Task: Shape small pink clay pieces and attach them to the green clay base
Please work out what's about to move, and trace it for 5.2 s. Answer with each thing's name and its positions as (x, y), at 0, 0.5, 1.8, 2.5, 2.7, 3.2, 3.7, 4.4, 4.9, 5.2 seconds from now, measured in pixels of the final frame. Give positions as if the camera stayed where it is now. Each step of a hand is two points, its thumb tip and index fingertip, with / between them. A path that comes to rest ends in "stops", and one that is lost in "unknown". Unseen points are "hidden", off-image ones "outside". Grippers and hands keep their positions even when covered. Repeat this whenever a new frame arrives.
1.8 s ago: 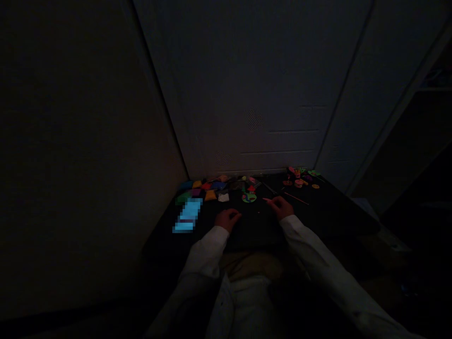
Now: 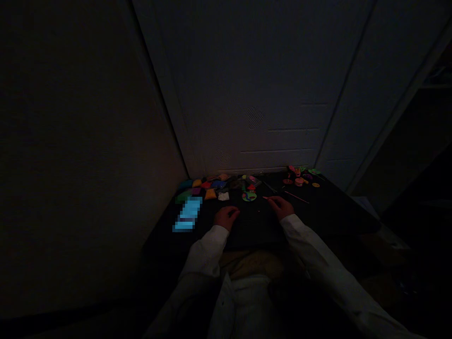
left hand: (238, 211)/(238, 210) (239, 211)/(238, 211) (238, 212)/(238, 211) (241, 213)/(239, 213) (243, 218)/(243, 216) (242, 223)/(243, 215) (239, 219)/(242, 216) (239, 219)/(241, 216) (242, 218)/(243, 217) (251, 216)/(252, 215)
right hand: (269, 200)/(268, 199) (269, 200)/(268, 200) (270, 200)/(269, 200) (266, 203)/(267, 204) (255, 216)/(255, 214) (256, 220)/(253, 213) (253, 226)/(248, 219) (256, 220)/(253, 209) (266, 211)/(261, 208) (268, 211)/(261, 208)

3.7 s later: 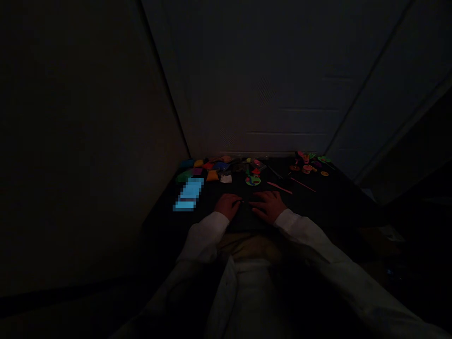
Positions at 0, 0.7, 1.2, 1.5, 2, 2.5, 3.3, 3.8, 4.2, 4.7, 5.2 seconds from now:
left hand: (240, 202)/(243, 200) (240, 203)/(243, 200) (243, 202)/(244, 201) (253, 200)/(254, 199) (251, 203)/(251, 199) (246, 202)/(247, 200) stops
right hand: (254, 210)/(250, 203) (258, 205)/(255, 194) (269, 196)/(264, 193) (271, 197)/(264, 193) (266, 204)/(257, 198) (262, 208)/(254, 202) (262, 210)/(254, 203) (261, 211)/(253, 205) (261, 210)/(254, 205) (261, 209)/(253, 205) (261, 206)/(254, 201)

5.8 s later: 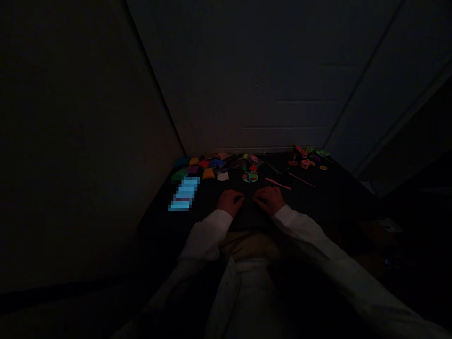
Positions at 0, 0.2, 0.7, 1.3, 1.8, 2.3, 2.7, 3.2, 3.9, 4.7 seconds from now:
right hand: (255, 200)/(253, 198) (256, 200)/(254, 199) (254, 199)/(252, 195) (254, 202)/(250, 201) (254, 203)/(250, 201) (256, 207)/(250, 200) (266, 200)/(259, 191) (267, 201)/(259, 195) (267, 202)/(258, 198) (265, 204)/(257, 199)

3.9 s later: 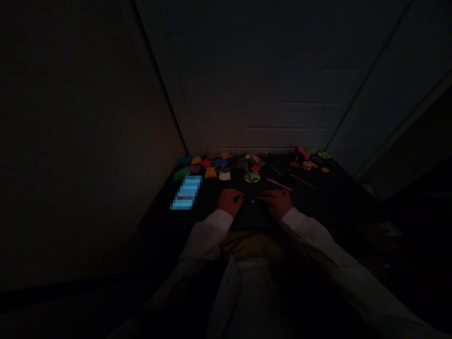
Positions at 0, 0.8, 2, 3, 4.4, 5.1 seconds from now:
right hand: (268, 203)/(259, 198) (267, 204)/(259, 199) (265, 205)/(259, 202) (269, 205)/(260, 197) (255, 212)/(248, 204) (249, 214)/(245, 206)

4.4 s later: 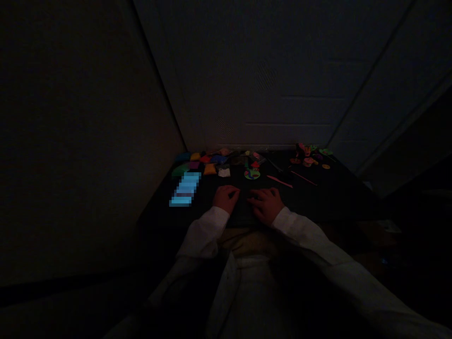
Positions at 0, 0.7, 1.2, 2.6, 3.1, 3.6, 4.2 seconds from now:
right hand: (254, 209)/(247, 201) (249, 211)/(245, 202) (249, 209)/(245, 203) (251, 211)/(245, 203) (256, 203)/(249, 196) (268, 188)/(265, 186) (263, 190)/(260, 191)

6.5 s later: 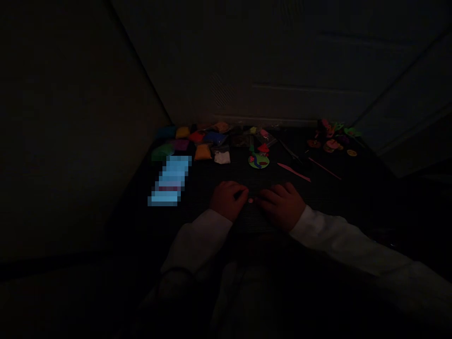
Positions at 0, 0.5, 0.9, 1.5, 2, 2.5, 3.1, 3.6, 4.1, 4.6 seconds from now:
small pink clay piece: hidden hidden (249, 184) (253, 187) (258, 192) (260, 196) (259, 193) (258, 194) (257, 198) (257, 198)
left hand: (248, 191)/(248, 192) (247, 189)/(247, 187) (250, 187)/(249, 184) (253, 189)/(252, 186) (256, 195)/(256, 189) (257, 197)/(259, 193) (255, 195)/(256, 191) (255, 196)/(255, 192) stops
right hand: (263, 208)/(255, 201) (275, 193)/(268, 186) (271, 190)/(270, 189) (268, 194)/(265, 187) (265, 196)/(270, 192) (264, 200)/(269, 195) (264, 201)/(268, 192) (266, 200)/(263, 195) (268, 205)/(259, 202) (266, 205)/(263, 196)

